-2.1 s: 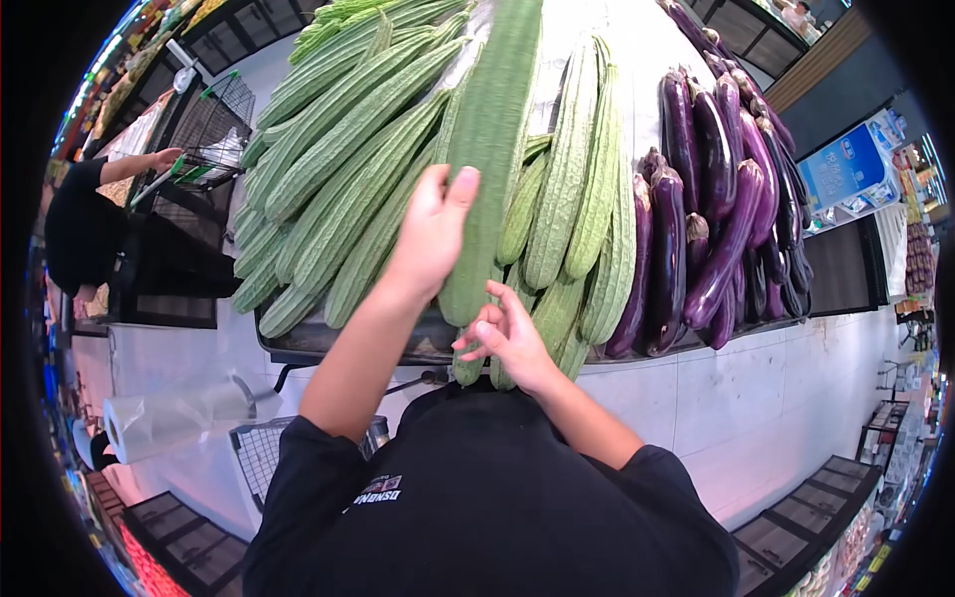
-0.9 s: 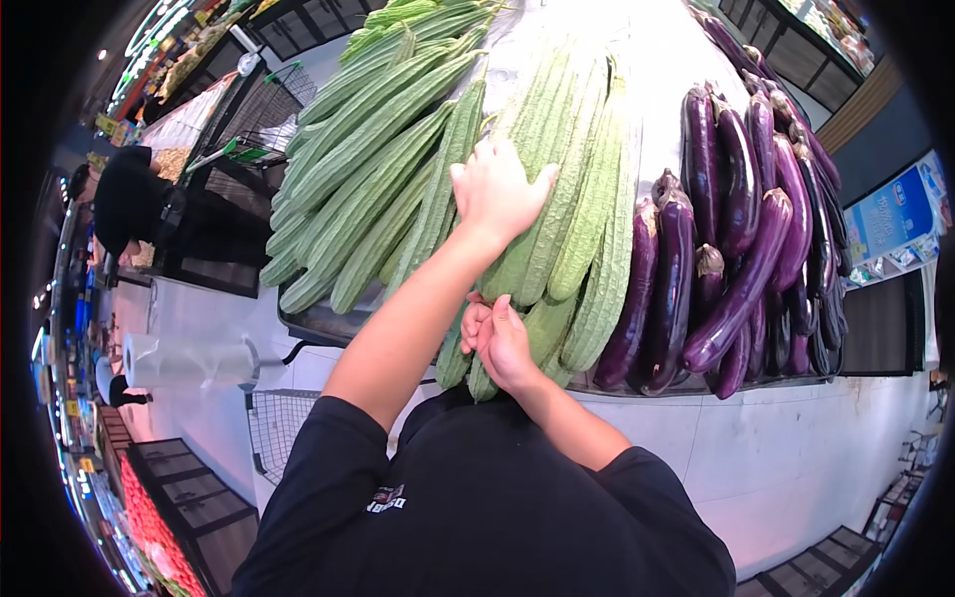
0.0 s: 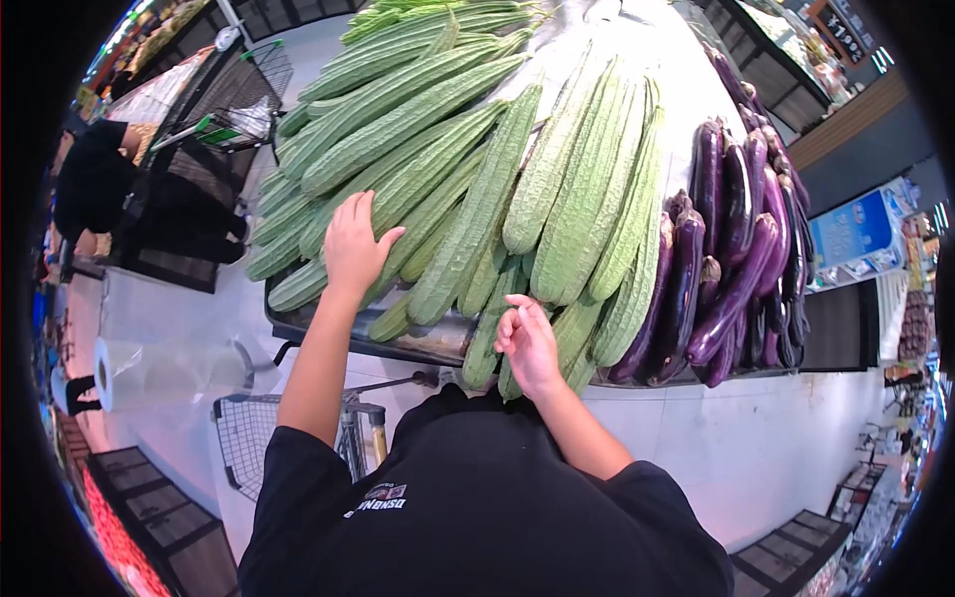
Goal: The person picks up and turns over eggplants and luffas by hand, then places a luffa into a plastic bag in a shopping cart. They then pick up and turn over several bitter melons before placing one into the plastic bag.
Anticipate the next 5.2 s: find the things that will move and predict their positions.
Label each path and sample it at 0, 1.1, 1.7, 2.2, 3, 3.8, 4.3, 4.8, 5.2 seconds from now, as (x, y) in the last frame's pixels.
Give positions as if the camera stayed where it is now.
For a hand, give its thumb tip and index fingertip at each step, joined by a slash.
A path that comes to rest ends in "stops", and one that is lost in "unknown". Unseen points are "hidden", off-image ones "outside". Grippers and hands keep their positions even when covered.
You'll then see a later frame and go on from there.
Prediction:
thick ridged green luffa: (422, 175) (460, 263) (543, 266) (618, 272) (609, 197) (610, 275) (605, 284) stops
left hand: (400, 226)/(369, 192) (401, 263)/(463, 282) (483, 365)/(478, 289) (513, 396)/(523, 318) (411, 270)/(396, 239) (380, 157)/(355, 128) (377, 162)/(356, 129) (379, 157)/(353, 130) (381, 149)/(369, 136)
right hand: (523, 307)/(508, 299) (488, 309)/(481, 281) (524, 299)/(511, 271) (615, 280)/(612, 240) (595, 177)/(594, 171) (594, 288)/(601, 264) (591, 292)/(597, 276) (588, 294)/(595, 276) (583, 295)/(590, 275)

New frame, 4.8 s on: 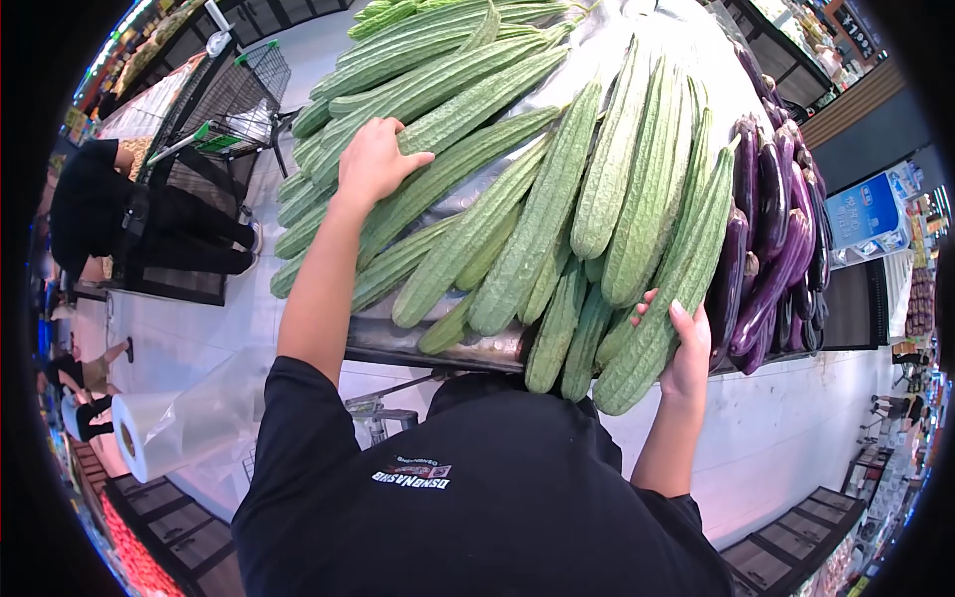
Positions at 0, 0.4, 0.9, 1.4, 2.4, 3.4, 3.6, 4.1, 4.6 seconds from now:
thick ridged green luffa: (676, 291) (671, 291) (665, 296) (654, 231) (445, 126) (434, 145) stops
long ridged green luffa: (454, 115) (463, 115) (499, 154) (477, 164) stops
left hand: (429, 158)/(395, 128) (441, 150)/(415, 134) (482, 192)/(444, 169) (571, 309)/(562, 248) (406, 183)/(383, 146) (380, 137)/(361, 111) (384, 139)/(365, 113) (385, 136)/(366, 113) (366, 129)/(358, 117)
right hand: (674, 303)/(671, 283) (670, 305)/(667, 282) (663, 308)/(656, 290) (617, 261)/(621, 232) (640, 298)/(652, 261) (640, 328)/(646, 298) (644, 328)/(649, 300) (634, 323)/(639, 301) (641, 361)/(652, 342)

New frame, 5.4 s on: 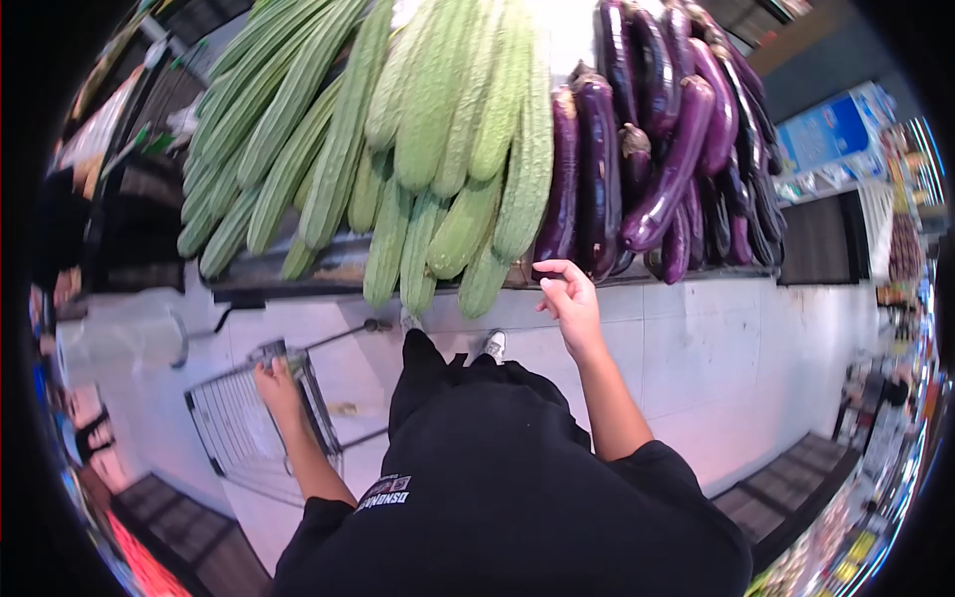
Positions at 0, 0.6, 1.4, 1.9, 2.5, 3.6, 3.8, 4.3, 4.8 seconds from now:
wire shopping cart with yellow handle: (257, 425) (275, 455) (258, 508) (290, 464) (291, 477) (299, 482) (284, 481) (237, 502) (202, 478)
left hand: (273, 358)/(260, 359) (329, 385)/(307, 394) (350, 492)/(334, 481) (355, 517)/(349, 520) (350, 519)/(355, 523) (373, 556)/(382, 557) (354, 555)/(361, 557) (293, 548)/(298, 550) (235, 524)/(239, 528)
right hand: (539, 281)/(534, 267) (445, 374)/(431, 363) (344, 390)/(329, 383) (353, 407)/(339, 401) (376, 437)/(351, 419) (393, 449)/(375, 424) (379, 457)/(360, 432) (333, 505)/(329, 498) (288, 491)/(287, 484)

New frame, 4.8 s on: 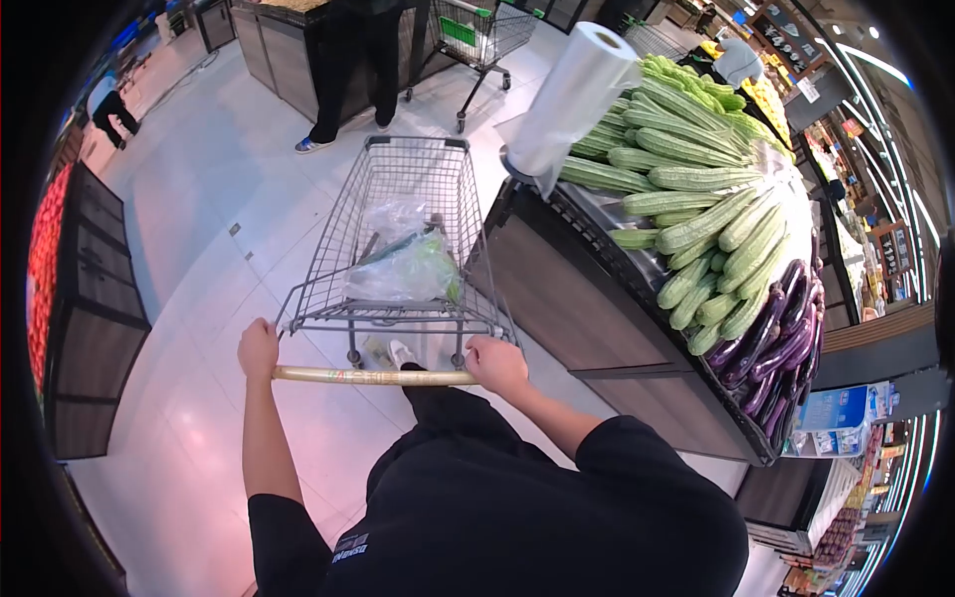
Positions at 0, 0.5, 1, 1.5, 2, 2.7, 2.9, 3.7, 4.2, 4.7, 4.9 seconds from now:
wire shopping cart with yellow handle: (406, 246) (403, 177) (406, 140) (389, 85) (415, 59) (475, 49) (487, 47) (513, 50) (535, 53) (555, 60) (560, 60)
left hand: (274, 323)/(267, 331) (272, 225)/(265, 235) (286, 160)/(277, 167) (288, 101)/(278, 104) (318, 64)/(312, 66) (386, 40)/(381, 40) (400, 37)/(396, 37) (451, 37)/(450, 34) (472, 38)/(471, 35) (490, 33)/(487, 33) (497, 32)/(495, 32)
right hand: (473, 354)/(471, 348) (438, 284)/(440, 279) (417, 226)/(426, 213) (394, 159)/(413, 143) (414, 109)/(423, 105) (477, 76)/(481, 78) (492, 74)/(495, 77) (531, 74)/(533, 81) (547, 73)/(548, 78) (559, 75)/(559, 79) (563, 74)/(564, 78)

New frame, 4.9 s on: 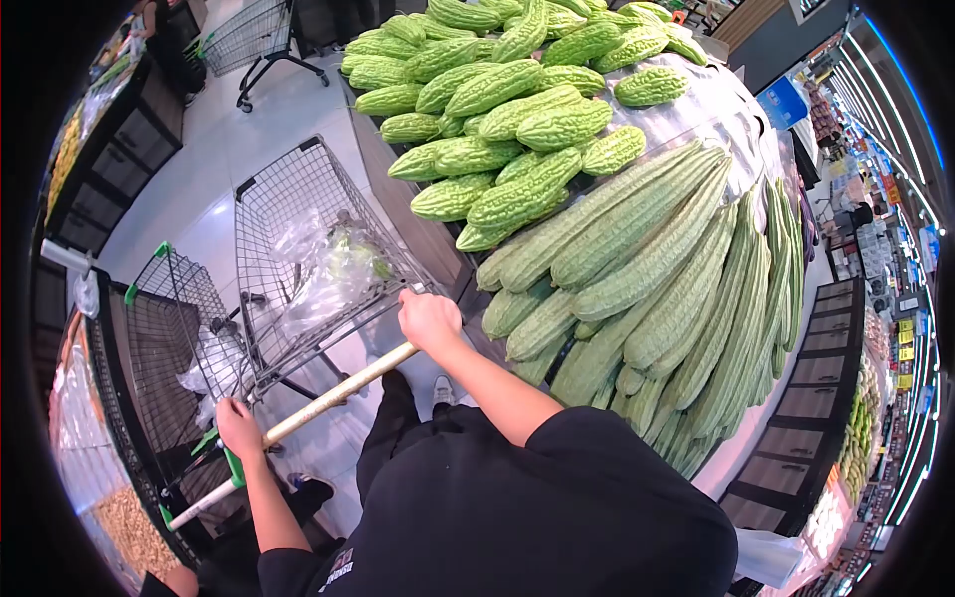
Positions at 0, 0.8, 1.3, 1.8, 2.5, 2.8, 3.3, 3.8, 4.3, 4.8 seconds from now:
wire shopping cart with yellow handle: (313, 261) (286, 190) (278, 155) (279, 122) (286, 91) (292, 80) (312, 66) (344, 52) (371, 45) (385, 35)
left hand: (235, 403)/(234, 406) (195, 281)/(195, 286) (177, 217)/(176, 222) (171, 169)/(170, 174) (184, 111)/(182, 115) (195, 88)/(193, 91) (226, 56)/(224, 60) (263, 35)/(261, 38) (297, 21)/(295, 24) (340, 13)/(340, 15)
right hand: (405, 309)/(408, 304) (343, 203)/(350, 203) (311, 156)/(320, 159) (292, 123)/(299, 125) (268, 99)/(277, 104) (259, 90)/(269, 95) (261, 75)/(275, 79) (281, 51)/(292, 57) (310, 34)/(320, 46) (335, 26)/(335, 36)

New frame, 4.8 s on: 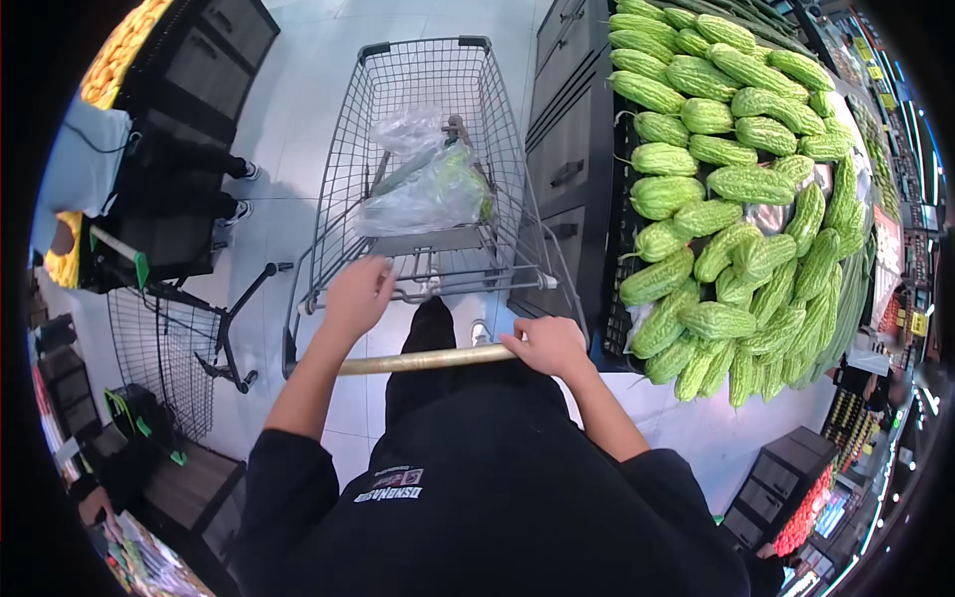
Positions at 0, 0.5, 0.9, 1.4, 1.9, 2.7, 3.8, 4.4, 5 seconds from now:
wire shopping cart with yellow handle: (428, 179) (441, 160) (473, 150) stops
clear plastic bag of light green vegetables: (457, 184) (457, 184) (457, 184) (457, 184) (457, 184) (478, 179) (489, 183) (508, 221) (513, 237)
clear plastic bag with long dark green vegetable: (406, 194) (406, 194) (423, 180) (436, 177) (443, 141) (437, 132) stops
left hand: (393, 277)/(387, 273) (442, 214)/(443, 206) (445, 185)/(446, 187) (463, 187)/(466, 173) (481, 125)/(478, 125) (478, 187)/(475, 188) (506, 114)/(520, 132) (536, 150)/(557, 172) (536, 170)/(550, 194)
right hand: (504, 337)/(526, 344) (519, 317)/(526, 311) (532, 319)/(536, 305) (544, 319)/(544, 303) (545, 323)/(544, 306) (546, 322)/(546, 306) (561, 273)/(556, 248) (543, 233)/(538, 219) (525, 248)/(528, 233)

